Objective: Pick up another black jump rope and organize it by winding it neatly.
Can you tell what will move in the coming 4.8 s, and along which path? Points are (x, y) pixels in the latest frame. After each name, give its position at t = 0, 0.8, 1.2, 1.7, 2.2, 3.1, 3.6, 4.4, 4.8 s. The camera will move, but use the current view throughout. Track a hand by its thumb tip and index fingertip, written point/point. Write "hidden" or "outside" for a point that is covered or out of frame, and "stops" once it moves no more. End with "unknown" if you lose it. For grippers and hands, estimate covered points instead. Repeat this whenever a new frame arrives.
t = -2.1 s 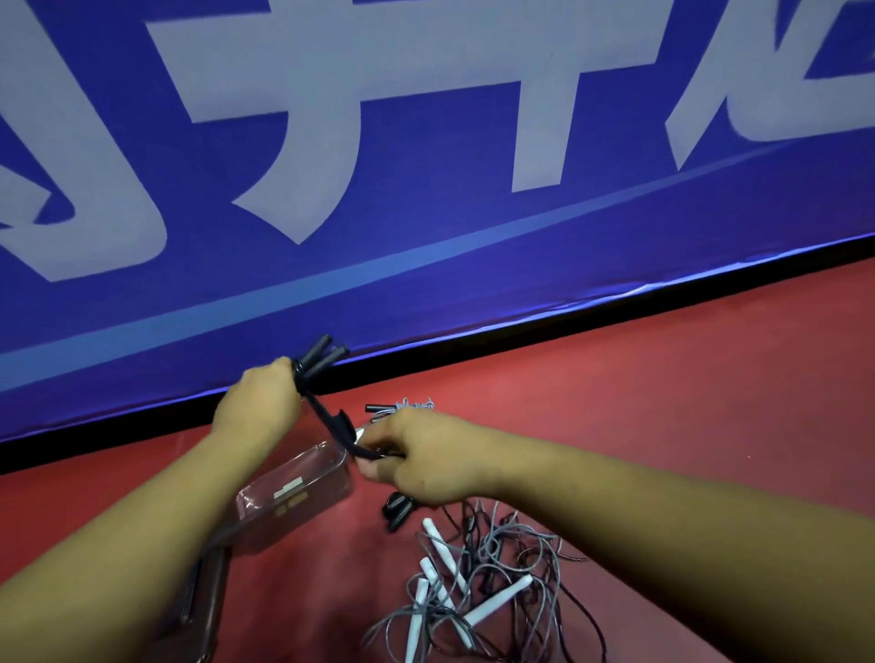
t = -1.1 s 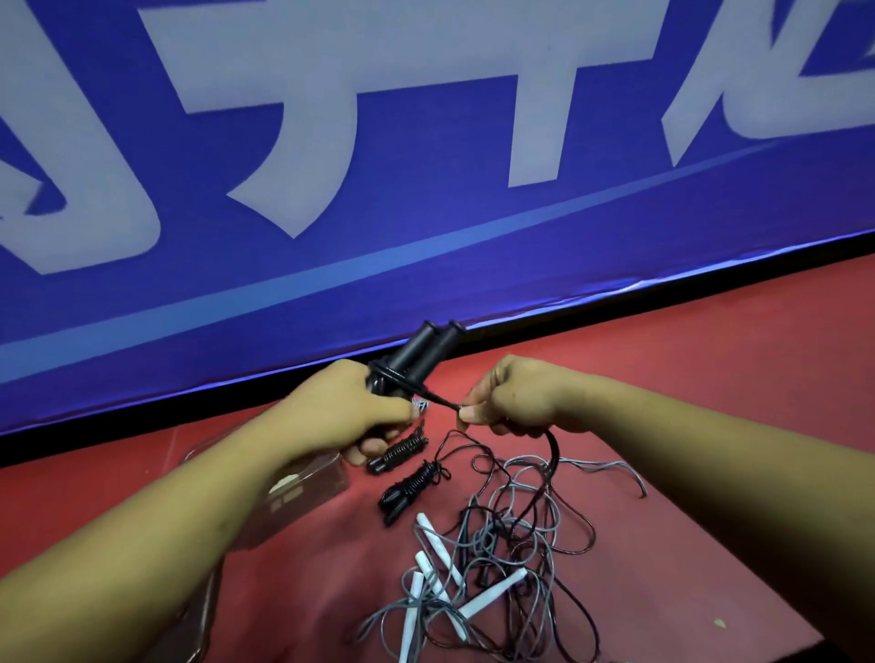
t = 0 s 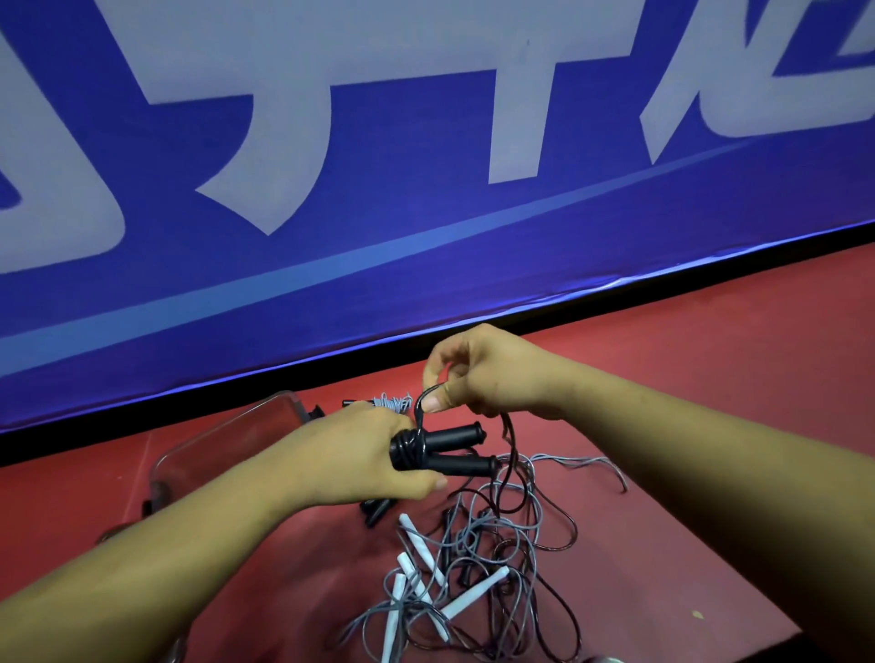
black jump rope: (424, 450) (394, 377) (361, 379) (422, 434) (393, 361) (428, 431) (370, 360) (428, 432) (398, 380)
left hand: (450, 484)/(399, 467) (422, 395)/(407, 365) (372, 407)/(355, 379) (454, 469)/(451, 432) (426, 385)/(412, 358) (453, 459)/(441, 438) (397, 383)/(379, 364) (459, 459)/(441, 442) (435, 404)/(434, 366)
right hand: (422, 406)/(432, 398) (425, 417)/(422, 452) (405, 430)/(403, 435) (418, 398)/(429, 382) (437, 411)/(433, 438) (427, 378)/(442, 378) (418, 407)/(411, 434) (428, 385)/(445, 380) (438, 400)/(440, 428)

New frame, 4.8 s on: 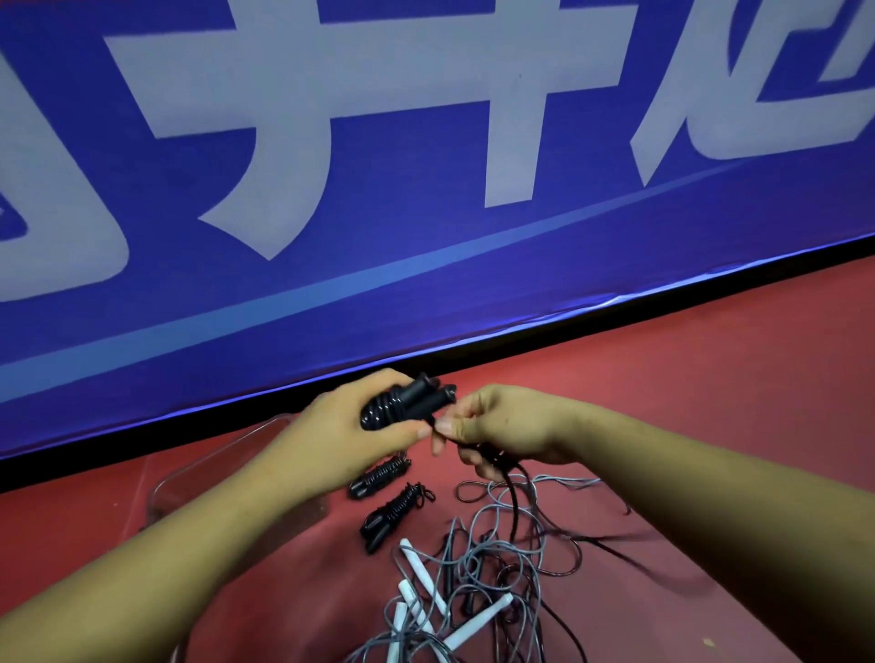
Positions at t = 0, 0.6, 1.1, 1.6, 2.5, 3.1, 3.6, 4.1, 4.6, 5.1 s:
black jump rope: (396, 406) (396, 459) (398, 400) (314, 373) (395, 421) (386, 429) (414, 447) (381, 433) (386, 433) (402, 458)
left hand: (433, 430)/(431, 391) (422, 493)/(407, 449) (440, 415)/(430, 367) (345, 387)/(320, 372) (444, 415)/(425, 398) (413, 456)/(402, 414) (472, 492)/(437, 461) (423, 382)/(424, 370) (416, 362)/(421, 378) (444, 395)/(440, 412)
right hand: (436, 425)/(439, 453) (394, 439)/(391, 425) (428, 412)/(427, 440) (397, 431)/(404, 465) (445, 403)/(457, 407) (419, 448)/(420, 450) (413, 404)/(449, 422) (419, 376)/(403, 368) (410, 364)/(418, 379) (450, 383)/(461, 383)

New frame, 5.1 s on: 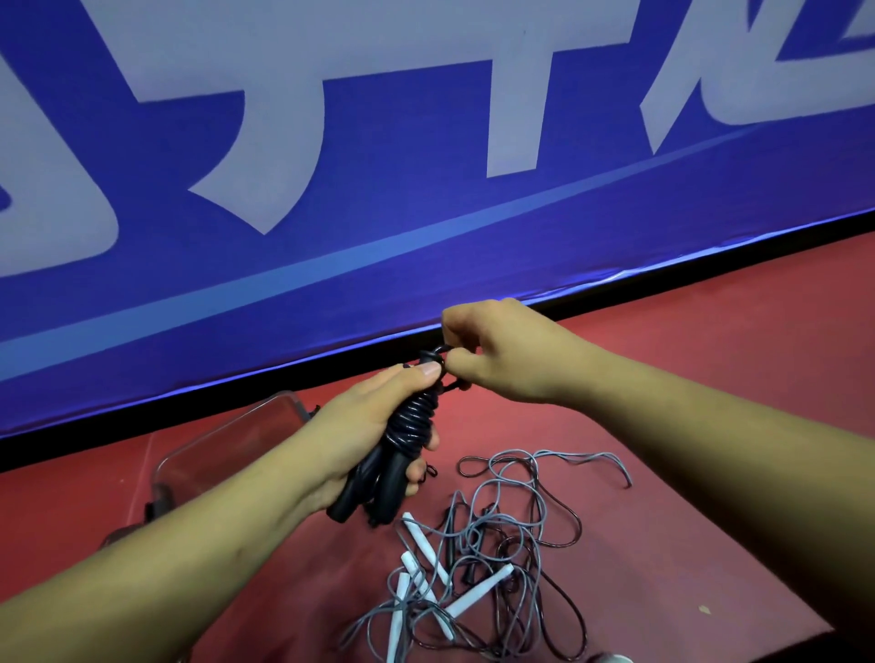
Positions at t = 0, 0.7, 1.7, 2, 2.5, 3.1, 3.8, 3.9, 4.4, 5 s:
black jump rope: (402, 432) (355, 389) (384, 395) (394, 387) (422, 412) (420, 381) (368, 378) (367, 378) (352, 385) (387, 403)
left hand: (445, 368)/(441, 386) (404, 391)/(391, 377) (431, 394)/(412, 397) (397, 420)/(378, 383) (418, 464)/(448, 413) (457, 404)/(454, 399) (390, 346)/(392, 342) (390, 343)/(395, 335) (366, 344)/(392, 354) (407, 373)/(428, 356)
right hand: (451, 356)/(462, 357) (418, 379)/(407, 386) (448, 422)/(448, 426) (434, 403)/(433, 407) (429, 368)/(453, 381) (453, 343)/(476, 346) (448, 311)/(459, 329) (436, 328)/(438, 371) (439, 318)/(439, 338) (437, 317)/(434, 317)

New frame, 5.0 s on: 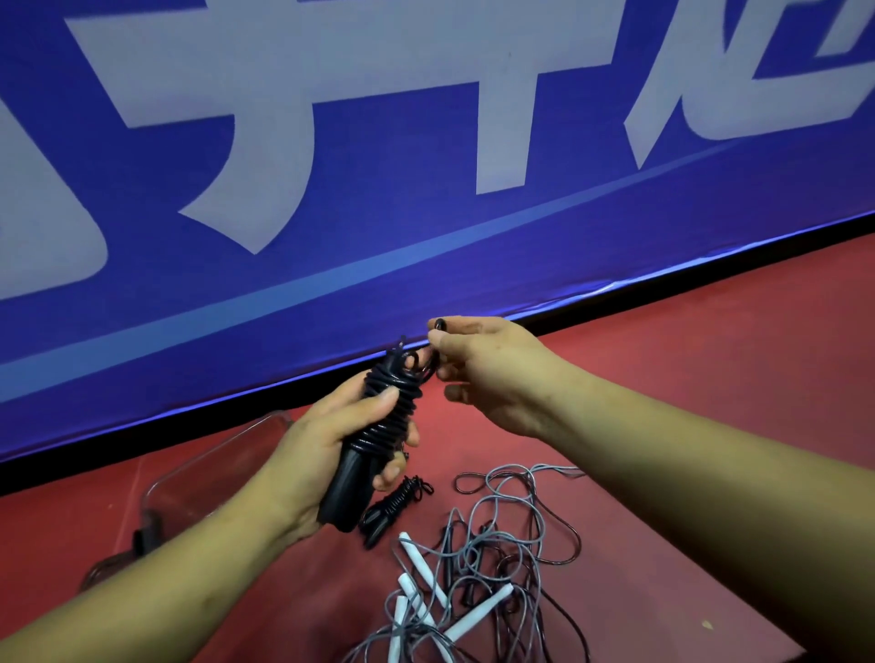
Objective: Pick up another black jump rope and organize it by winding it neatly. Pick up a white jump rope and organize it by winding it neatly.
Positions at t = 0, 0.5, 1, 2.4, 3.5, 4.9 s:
black jump rope: (379, 427) (380, 432) (372, 451) (346, 430) (371, 457) (363, 500)
white jump rope with grey cord: (454, 597) (454, 597) (454, 597) (454, 597) (454, 597) (404, 561)
left hand: (399, 397)/(420, 378) (402, 395)/(431, 390) (406, 418)/(425, 412) (409, 432)/(409, 408) (374, 496)/(363, 469) (381, 482)/(388, 470)
right hand: (429, 337)/(426, 338) (435, 351)/(428, 357) (428, 382)/(412, 382) (389, 389)/(410, 397) (435, 451)/(427, 452) (400, 508)/(414, 525)

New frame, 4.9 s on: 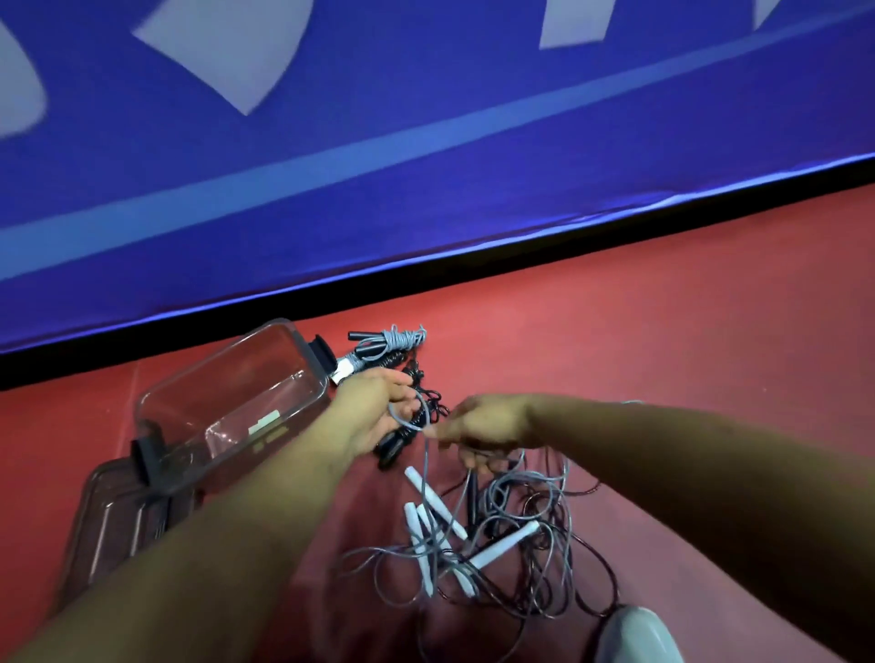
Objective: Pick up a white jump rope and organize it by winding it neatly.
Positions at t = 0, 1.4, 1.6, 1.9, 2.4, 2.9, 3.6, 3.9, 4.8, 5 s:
white jump rope with grey cord: (431, 492) (453, 439) (446, 422) (458, 422) (464, 381) (438, 371) (418, 288) (314, 254) (333, 304) (404, 383)
left hand: (403, 404)/(412, 391) (502, 351)/(497, 378) (456, 394)/(443, 420) (438, 282)/(451, 327) (398, 237)/(411, 272) (388, 201)/(397, 232) (447, 193)/(454, 229) (330, 178)/(342, 201) (343, 250)/(353, 279) (455, 286)/(457, 342)
right hand: (426, 434)/(441, 454) (521, 290)/(523, 315) (604, 122)/(602, 155) (635, 210)/(638, 160) (489, 383)/(492, 376) (543, 375)/(519, 326) (407, 327)/(405, 379) (525, 401)/(550, 440) (519, 375)/(533, 385) (498, 312)/(524, 321)

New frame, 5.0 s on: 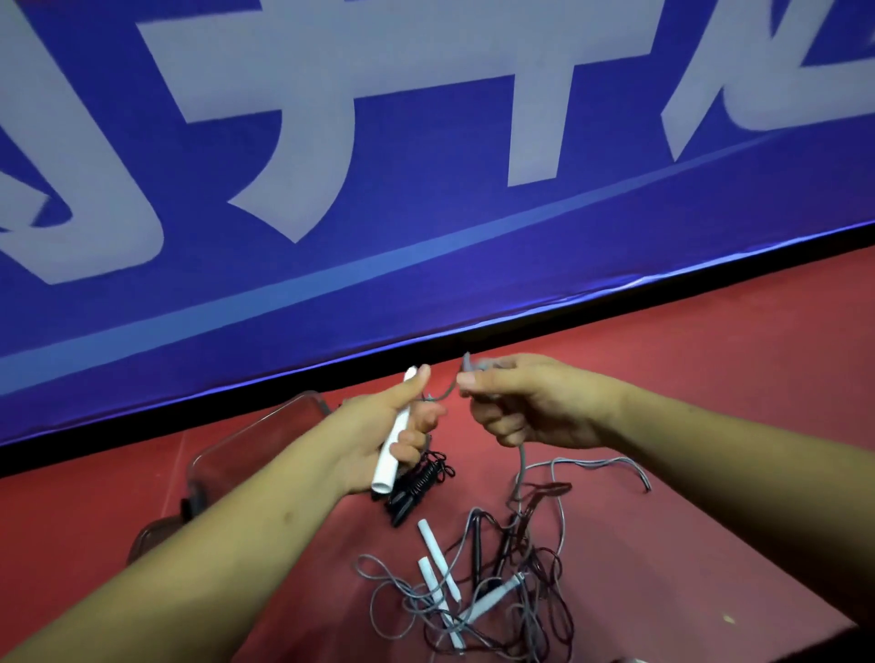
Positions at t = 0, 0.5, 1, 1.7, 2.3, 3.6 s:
white jump rope with grey cord: (401, 431) (391, 404) (403, 416) (378, 391) (417, 397) (379, 365)
left hand: (435, 369)/(440, 406) (405, 367)/(401, 373) (429, 376)/(433, 383) (398, 340)/(410, 353) (454, 364)/(456, 371) (393, 304)/(415, 307)
right hand: (455, 386)/(475, 391) (475, 417)/(467, 416) (459, 363)/(449, 363) (488, 383)/(477, 390) (471, 344)/(445, 394) (434, 392)/(431, 421)

